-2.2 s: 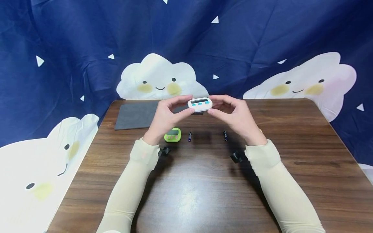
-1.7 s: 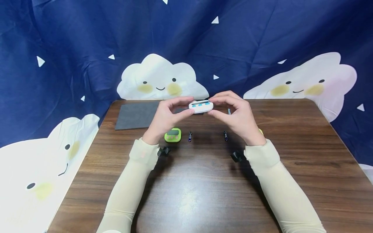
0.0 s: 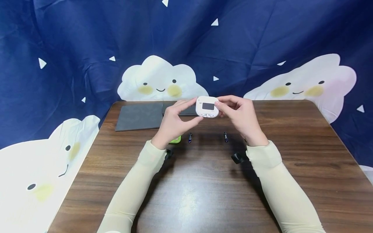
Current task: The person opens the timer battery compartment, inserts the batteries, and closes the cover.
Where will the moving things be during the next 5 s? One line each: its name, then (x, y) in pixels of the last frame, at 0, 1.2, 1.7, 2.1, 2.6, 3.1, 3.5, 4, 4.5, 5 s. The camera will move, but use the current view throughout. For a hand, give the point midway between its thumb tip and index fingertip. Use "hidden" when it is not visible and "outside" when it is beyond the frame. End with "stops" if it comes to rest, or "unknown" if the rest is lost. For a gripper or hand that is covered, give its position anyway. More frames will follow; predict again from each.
white digital timer: (207, 107) (204, 105) (204, 105) (203, 110) (206, 110) (202, 100) (199, 102) (202, 107) (205, 112) (205, 114)
left hand: (205, 109) (202, 106) (201, 106) (201, 110) (203, 110) (199, 102) (200, 104) (202, 109) (205, 113) (206, 115)
right hand: (219, 102) (215, 106) (215, 106) (215, 110) (216, 111) (211, 103) (208, 105) (215, 104) (217, 108) (217, 111)

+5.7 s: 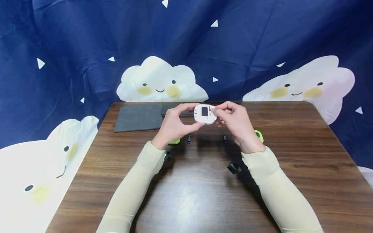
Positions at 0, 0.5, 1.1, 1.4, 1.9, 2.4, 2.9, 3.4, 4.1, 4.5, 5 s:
white battery cover: (213, 113) (219, 109) (228, 154) (229, 157) stops
black and blue battery: (225, 138) (225, 138) (225, 138) (225, 138) (225, 138) (225, 138) (225, 138) (224, 138) (221, 126) (212, 111) (207, 112)
right hand: (218, 111) (223, 107) (232, 151) (234, 156) (235, 157) (235, 148) (232, 136) (229, 138) (225, 126) (217, 110) (213, 112)

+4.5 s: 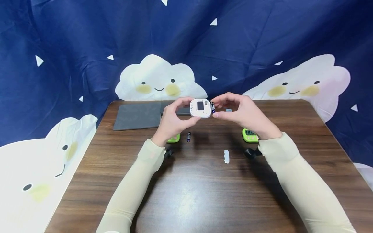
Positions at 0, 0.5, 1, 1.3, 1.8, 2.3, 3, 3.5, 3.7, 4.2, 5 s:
right hand: (217, 109) (213, 110) (213, 109) (214, 106) (215, 107) (214, 108) (215, 109) (215, 110) (216, 111) (214, 110) (229, 153)

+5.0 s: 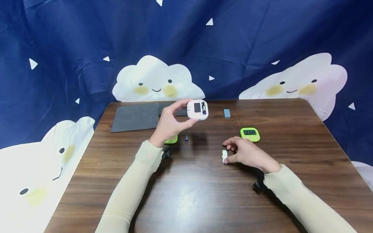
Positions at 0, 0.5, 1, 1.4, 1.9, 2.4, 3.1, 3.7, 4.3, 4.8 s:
white battery cover: (224, 156) (225, 156) (225, 156) (224, 156) (222, 147) (197, 155) (196, 154) (196, 156) (208, 138) (220, 110)
right hand: (227, 154) (228, 158) (228, 158) (228, 157) (228, 148) (217, 151) (201, 155) (202, 157) (213, 137) (222, 108)

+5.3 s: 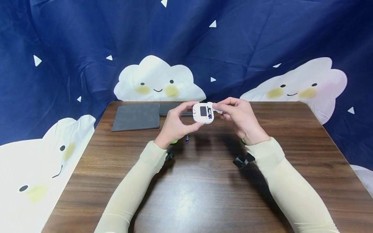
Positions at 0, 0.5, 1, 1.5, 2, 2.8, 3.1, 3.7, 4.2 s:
right hand: (220, 105) (216, 108) (214, 107) (214, 109) (214, 111) (209, 113) (210, 114) (221, 107) (221, 111)

